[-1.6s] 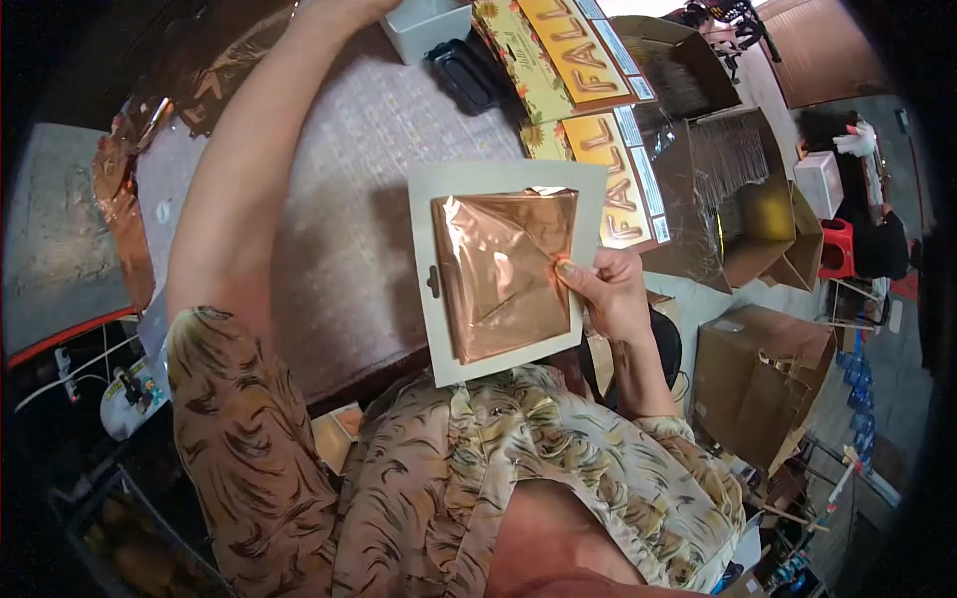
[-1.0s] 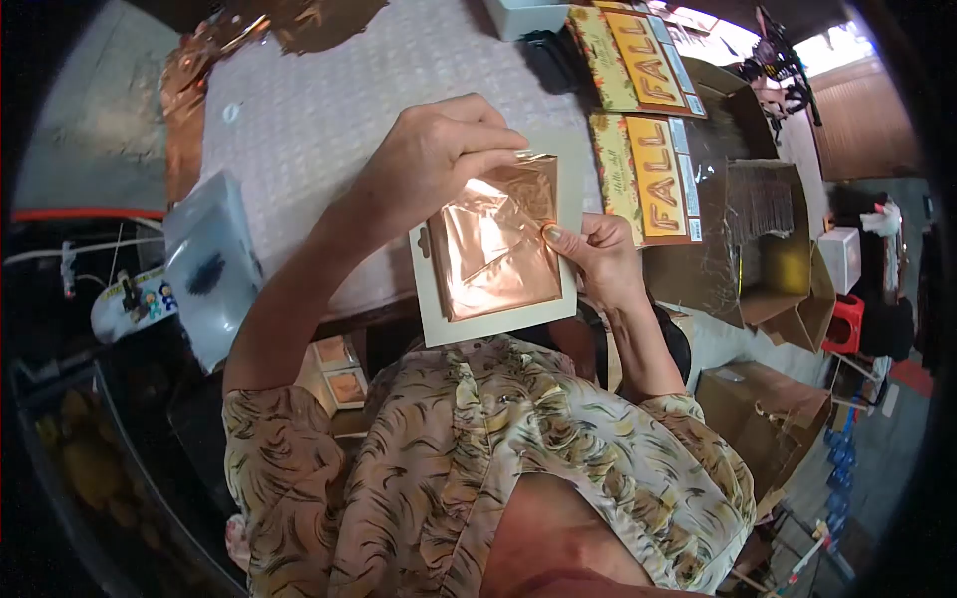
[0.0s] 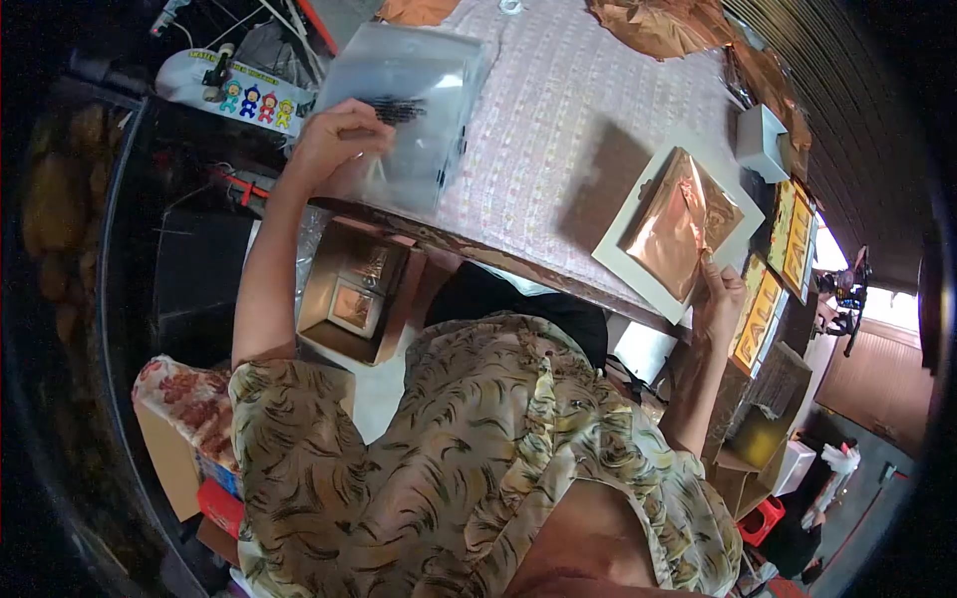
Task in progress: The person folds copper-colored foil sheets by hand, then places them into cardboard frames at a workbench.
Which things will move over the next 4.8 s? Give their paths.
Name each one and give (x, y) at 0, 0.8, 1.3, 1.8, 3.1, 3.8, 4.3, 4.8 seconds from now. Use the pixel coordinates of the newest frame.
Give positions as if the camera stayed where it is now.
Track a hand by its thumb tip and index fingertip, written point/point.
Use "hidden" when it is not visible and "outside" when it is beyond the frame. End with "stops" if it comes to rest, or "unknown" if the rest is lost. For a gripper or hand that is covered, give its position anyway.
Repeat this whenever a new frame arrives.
cardboard backing with folded copper foil: (680, 224) (688, 245) (671, 224) (659, 232) (660, 206) (643, 191) stops
clear plastic bag with printed warning: (401, 117) (566, 152) (584, 149) (587, 149) (597, 159) (583, 153) stops
left hand: (380, 151)/(384, 131) (606, 146)/(591, 130) (610, 182)/(597, 163) (606, 179)/(602, 175) (618, 181)/(611, 180) (612, 188)/(594, 188) (607, 190)/(586, 185) (611, 187)/(603, 161)
right hand: (708, 264)/(702, 257) (713, 270)/(710, 267) (703, 245)/(696, 243) (692, 248)/(685, 245) (689, 224)/(684, 229) (673, 206)/(667, 212) (671, 202)/(662, 209) (665, 204)/(659, 206)

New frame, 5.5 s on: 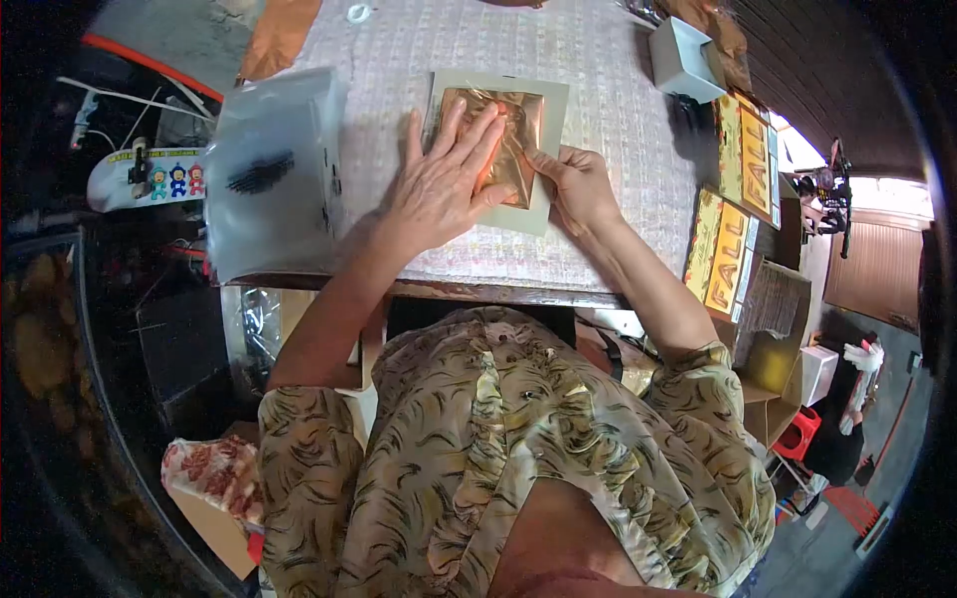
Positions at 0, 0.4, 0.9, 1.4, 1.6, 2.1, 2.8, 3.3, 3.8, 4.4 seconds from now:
cardboard backing with folded copper foil: (492, 148) (545, 132) (542, 202) (551, 208) (548, 206) (554, 189) (581, 179) (598, 186) (579, 196) (575, 200)
clear plastic bag with printed warning: (437, 145) (481, 115) (495, 182) (521, 199) (538, 199) (551, 186) (581, 179) (604, 188) (582, 196) (578, 200)
left hand: (507, 192)/(496, 118) (351, 162)/(352, 124) (422, 230)/(466, 193) (445, 228)/(483, 191) (488, 202)/(526, 169) (548, 173)/(575, 148) (501, 150)/(537, 138) (525, 198)/(557, 129) (562, 142)/(605, 145) (507, 164)/(557, 169)
right hand: (529, 153)/(521, 157) (596, 163)/(584, 162) (599, 237)/(586, 236) (607, 243)/(595, 235) (608, 239)/(595, 234) (607, 226)/(595, 220) (632, 216)/(623, 211) (652, 217)/(638, 216) (626, 236)/(620, 231) (624, 231)/(619, 237)

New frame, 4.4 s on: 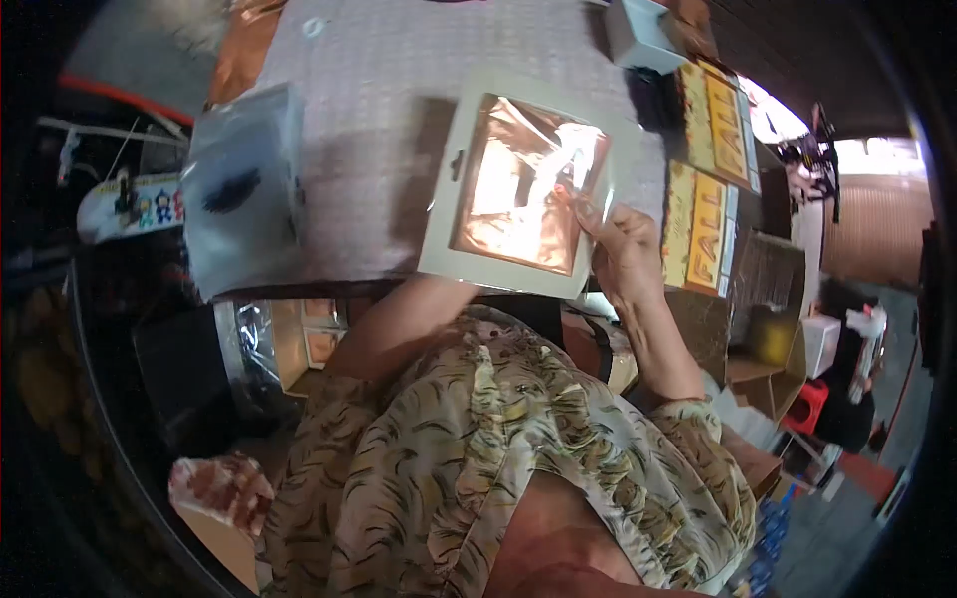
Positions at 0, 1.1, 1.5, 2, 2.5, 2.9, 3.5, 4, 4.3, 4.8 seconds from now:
cardboard backing with folded copper foil: (531, 184) (488, 171) (487, 170) (487, 170) (487, 170) (487, 170) (487, 170) (487, 170) (492, 166) (493, 174)
clear plastic bag with printed warning: (534, 184) (489, 168) stops
left hand: (449, 155)/(505, 154) (423, 109)/(412, 75) (466, 185)/(463, 122) (412, 110)/(406, 102) (420, 148)/(409, 150) (427, 144)/(414, 147) (427, 118)/(415, 111) (434, 98)/(421, 80) (441, 81)/(432, 81) (409, 77)/(430, 76)
right hand: (585, 210)/(580, 216) (537, 141)/(542, 107) (485, 195)/(506, 132) (511, 185)/(534, 124) (512, 180)/(548, 123) (511, 181)/(545, 124) (511, 182)/(545, 123) (586, 124)/(600, 104) (574, 105)/(584, 96) (588, 101)/(569, 101)

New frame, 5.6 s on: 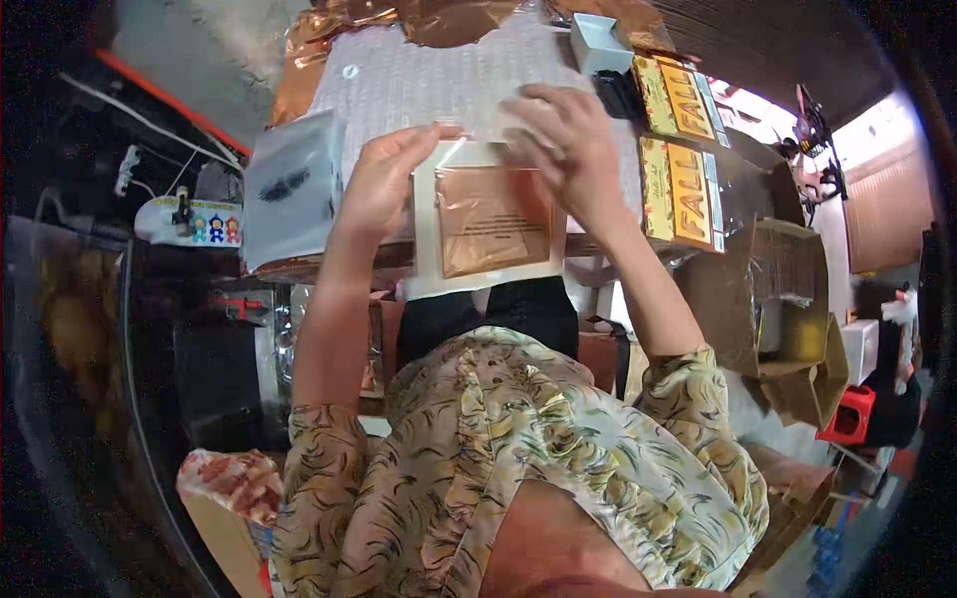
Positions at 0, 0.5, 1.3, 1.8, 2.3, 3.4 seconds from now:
cardboard backing with folded copper foil: (492, 218) (496, 200) (473, 156) (471, 155) (487, 156) (487, 175)
clear plastic bag with printed warning: (492, 212) (496, 196) (473, 154) (472, 151) (488, 153) (487, 174)
left hand: (434, 130)/(457, 133) (453, 122)/(475, 131) (412, 97)/(431, 100) (410, 96)/(429, 99) (425, 92)/(446, 96) (417, 144)/(443, 127)
right hand: (521, 132)/(515, 100) (479, 117)/(471, 106) (795, 243)/(782, 238) (809, 226)/(805, 227) (557, 96)/(552, 95) (518, 134)/(503, 110)

